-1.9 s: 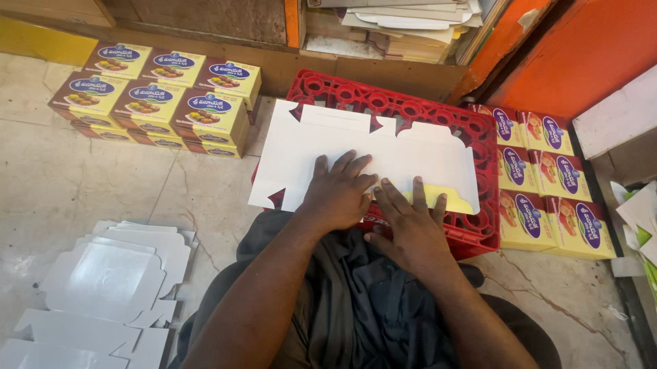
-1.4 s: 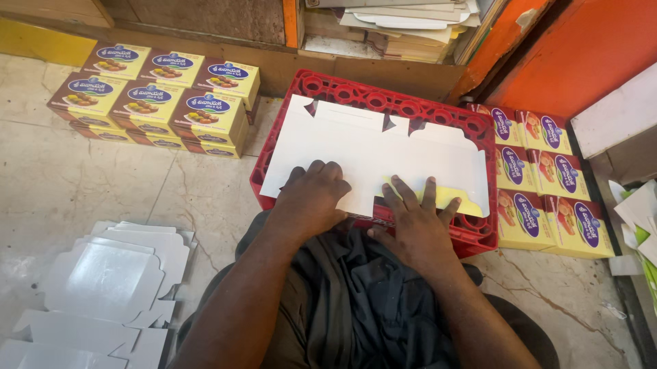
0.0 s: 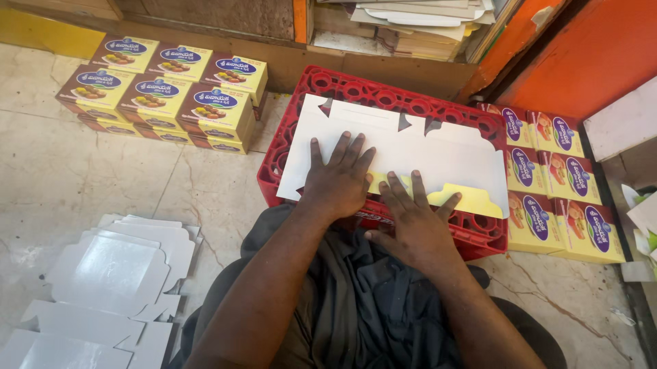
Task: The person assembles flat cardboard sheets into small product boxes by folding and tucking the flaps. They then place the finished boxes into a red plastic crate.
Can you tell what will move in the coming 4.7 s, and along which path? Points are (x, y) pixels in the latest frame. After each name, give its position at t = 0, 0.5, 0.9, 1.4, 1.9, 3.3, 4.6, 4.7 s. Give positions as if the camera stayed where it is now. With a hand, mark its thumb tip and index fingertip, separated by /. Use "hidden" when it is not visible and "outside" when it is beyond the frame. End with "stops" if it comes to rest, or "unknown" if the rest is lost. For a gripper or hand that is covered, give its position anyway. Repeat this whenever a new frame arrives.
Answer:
cardboard box blank, white inside with red and yellow print: (395, 162) (405, 163) (422, 163) (439, 170) (448, 165) (447, 165) (414, 166) (410, 164)
left hand: (369, 179)/(369, 149) (336, 173)/(328, 144) (357, 184)/(355, 156) (371, 190)/(367, 162) (358, 223)/(350, 184) (359, 199)/(359, 194) (370, 209)/(365, 191) (378, 215)/(367, 199)
right hand: (368, 237)/(384, 185) (380, 230)/(390, 190) (385, 230)/(404, 188) (363, 240)/(381, 188) (373, 232)/(406, 182) (384, 220)/(410, 187) (436, 206)/(425, 196) (433, 206)/(430, 191)

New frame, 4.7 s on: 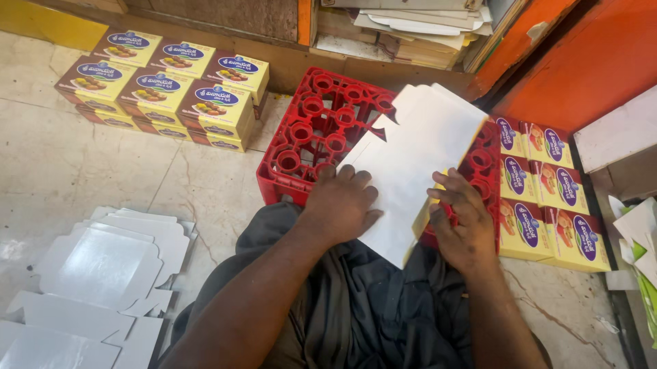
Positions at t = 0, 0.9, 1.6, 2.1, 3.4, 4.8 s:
cardboard box blank, white inside with red and yellow print: (413, 166) (436, 179) (449, 189) (448, 190) (443, 188) (441, 190)
left hand: (379, 216)/(368, 200) (360, 198)/(362, 172) (384, 205)/(378, 201) (386, 183)/(388, 163) (368, 210)/(355, 182) (400, 236)/(396, 194)
right hand: (434, 209)/(431, 194) (436, 212)/(449, 215) (407, 214)/(416, 195) (379, 228)/(396, 186) (376, 234)/(395, 188) (411, 233)/(421, 203)

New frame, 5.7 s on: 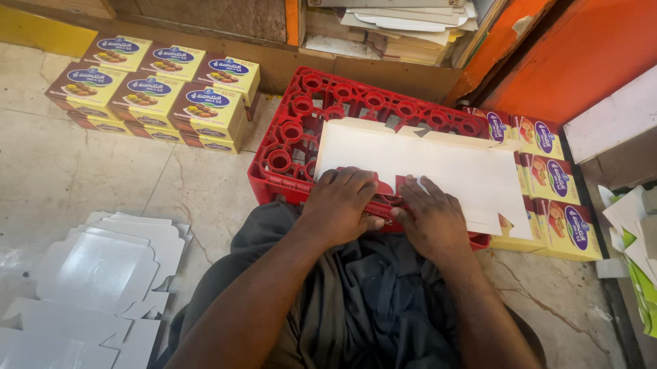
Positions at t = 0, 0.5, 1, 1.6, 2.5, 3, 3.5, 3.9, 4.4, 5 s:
cardboard box blank, white inside with red and yellow print: (419, 174) (420, 175) (418, 174) (418, 174) (400, 167) (399, 165) (399, 165) (397, 167) (397, 166) (388, 167)
left hand: (380, 226)/(374, 187) (372, 224)/(370, 186) (366, 224)/(366, 181) (389, 234)/(369, 174) (389, 225)/(381, 184) (387, 229)/(381, 188) (387, 234)/(381, 184) (388, 232)/(386, 183) (385, 223)/(380, 187) (382, 228)/(375, 187)
right hand: (395, 212)/(405, 188) (400, 225)/(408, 191) (406, 224)/(413, 189) (398, 229)/(408, 192) (439, 225)/(438, 207) (438, 195)/(443, 184) (404, 222)/(420, 191) (389, 243)/(401, 191) (411, 244)/(423, 193) (383, 247)/(395, 194)

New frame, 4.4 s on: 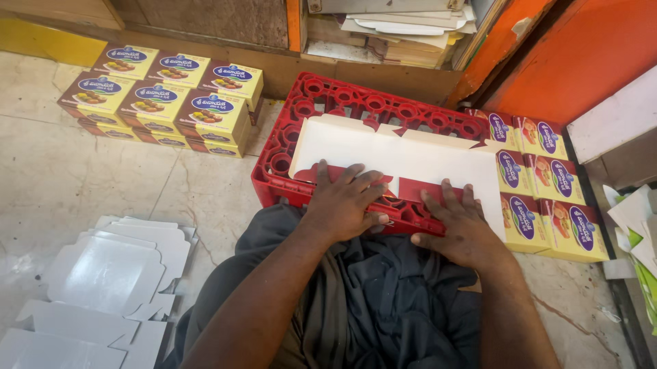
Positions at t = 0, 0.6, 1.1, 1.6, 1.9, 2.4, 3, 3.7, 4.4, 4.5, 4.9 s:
cardboard box blank, white inside with red and yellow print: (397, 166) (388, 166) (388, 168) (363, 156) (353, 153) (352, 154) (348, 148) (357, 152) (344, 156) (344, 157) (381, 181)
left hand: (386, 222)/(381, 186) (382, 227)/(376, 186) (378, 219)/(372, 185) (397, 235)/(398, 194) (396, 231)/(390, 189) (393, 239)/(389, 193) (384, 215)/(381, 188) (388, 216)/(387, 191) (324, 148)/(289, 138) (333, 152)/(310, 134) (360, 164)/(359, 142)
right hand: (412, 243)/(423, 193) (384, 246)/(395, 193) (413, 236)/(423, 194) (395, 240)/(412, 187) (442, 230)/(439, 208) (438, 204)/(452, 187) (433, 202)/(437, 199) (421, 212)/(441, 185) (360, 248)/(365, 249) (344, 265)/(347, 258) (400, 169)/(399, 155)

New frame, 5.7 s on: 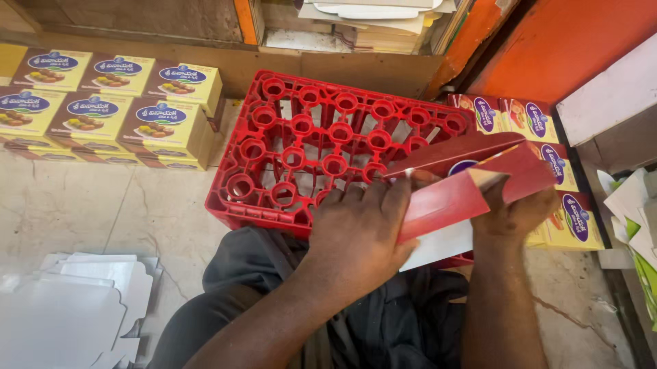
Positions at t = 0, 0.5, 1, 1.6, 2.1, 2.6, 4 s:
cardboard box blank, white inside with red and yellow print: (467, 195) (458, 189) (454, 194) (474, 188) (395, 184) (379, 175) (363, 154)
left hand: (409, 238)/(397, 187) (381, 206)/(381, 184) (413, 222)/(399, 186) (392, 200)/(401, 199) (409, 230)/(410, 216) (407, 207)/(389, 191) (391, 209)/(386, 186)
right hand: (515, 160)/(506, 156) (497, 162)/(514, 148) (509, 192)/(516, 183) (581, 175)/(539, 163) (431, 187)/(416, 183) (455, 209)/(454, 201) (475, 197)/(490, 186)

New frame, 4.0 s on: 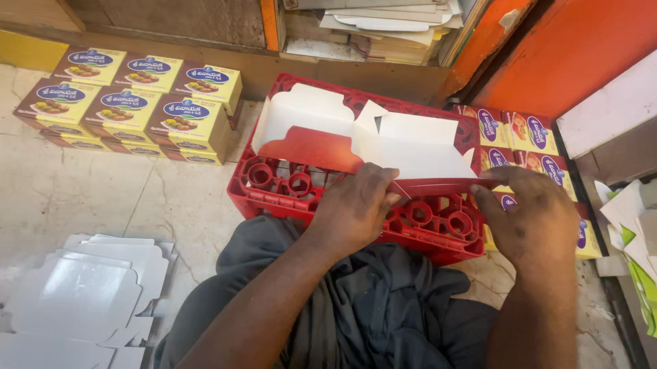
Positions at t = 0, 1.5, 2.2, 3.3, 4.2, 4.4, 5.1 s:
cardboard box blank, white inside with red and yellow print: (370, 144) (381, 163) (357, 210) (350, 219) (355, 233) (355, 233) (419, 85)
left hand: (395, 196)/(391, 173) (387, 228)/(382, 219) (389, 207)/(369, 175) (351, 160)/(346, 160) (375, 189)/(375, 188) (377, 192)/(377, 192) (414, 212)/(407, 181)
right hand: (475, 188)/(490, 178) (456, 181)/(456, 169) (439, 192)/(465, 157) (442, 186)/(447, 177) (435, 199)/(421, 192) (427, 203)/(421, 192) (428, 187)/(467, 143)

